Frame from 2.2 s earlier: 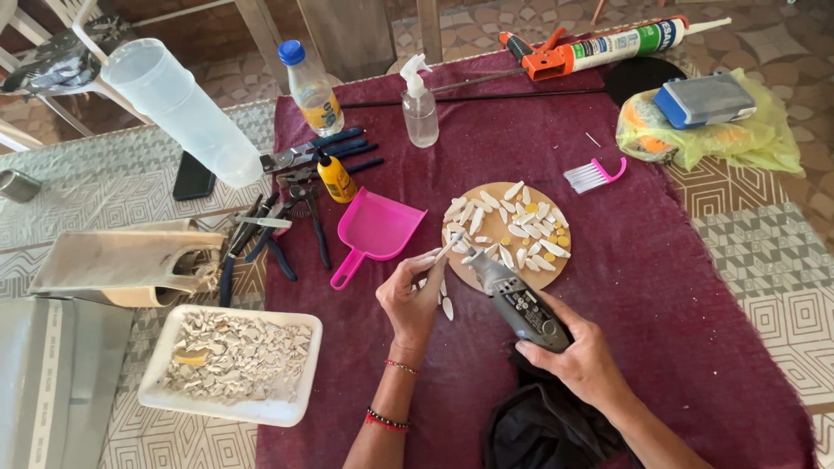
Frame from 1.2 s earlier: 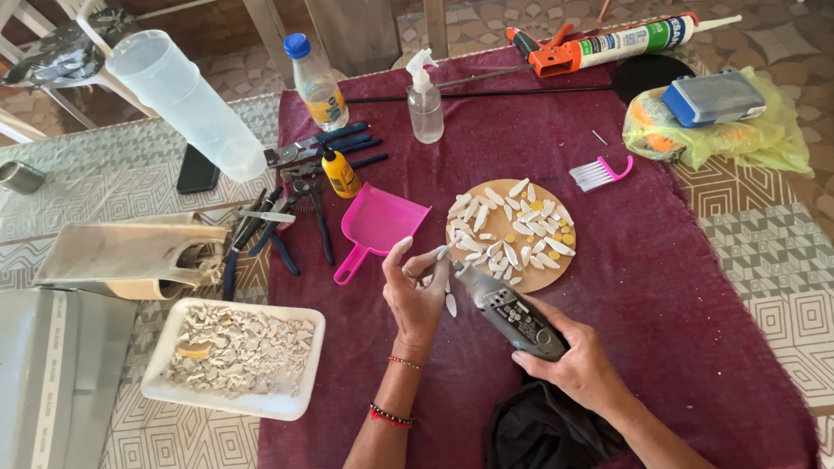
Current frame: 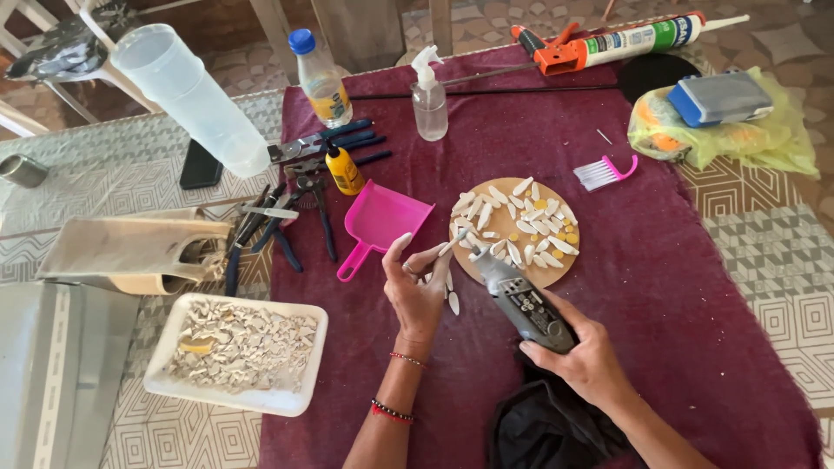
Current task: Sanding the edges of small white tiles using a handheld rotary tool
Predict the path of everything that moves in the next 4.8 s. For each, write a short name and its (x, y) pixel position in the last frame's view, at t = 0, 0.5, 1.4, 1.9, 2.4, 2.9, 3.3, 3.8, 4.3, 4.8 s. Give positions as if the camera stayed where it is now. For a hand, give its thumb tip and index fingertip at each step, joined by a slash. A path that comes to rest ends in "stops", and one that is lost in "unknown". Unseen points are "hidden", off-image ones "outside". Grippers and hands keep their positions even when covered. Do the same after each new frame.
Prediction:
gray and black rotary tool: (525, 302) (514, 312) (526, 304) (522, 305) (516, 310) (516, 313) (519, 308) (527, 300) (529, 299) (537, 288)
small white petal-shaped tile: (450, 245) (448, 248) (450, 247) (450, 247) (448, 248) (447, 248) (450, 246) (450, 243) (453, 243) (433, 237)
left hand: (451, 253)/(410, 238) (447, 252)/(412, 239) (452, 253)/(415, 239) (450, 252)/(414, 239) (451, 253)/(416, 240) (449, 250)/(413, 239) (450, 251)/(414, 239) (448, 252)/(413, 238) (451, 251)/(416, 239) (428, 243)/(415, 236)

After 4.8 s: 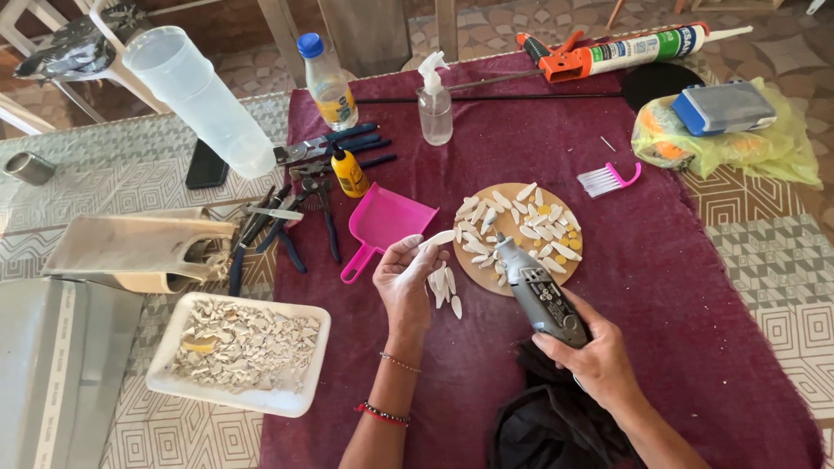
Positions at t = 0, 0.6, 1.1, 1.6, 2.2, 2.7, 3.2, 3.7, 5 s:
gray and black rotary tool: (541, 293) (539, 296) (530, 303) stops
small white petal-shaped tile: (438, 240) (434, 248) (442, 244) (454, 248) stops
left hand: (432, 246)/(420, 239) (428, 243)/(407, 229) (447, 248)/(445, 245) (462, 256)/(456, 254) stops
right hand: (538, 339)/(549, 292) (537, 341)/(545, 294) (533, 347)/(540, 301) (527, 352)/(534, 302) stops

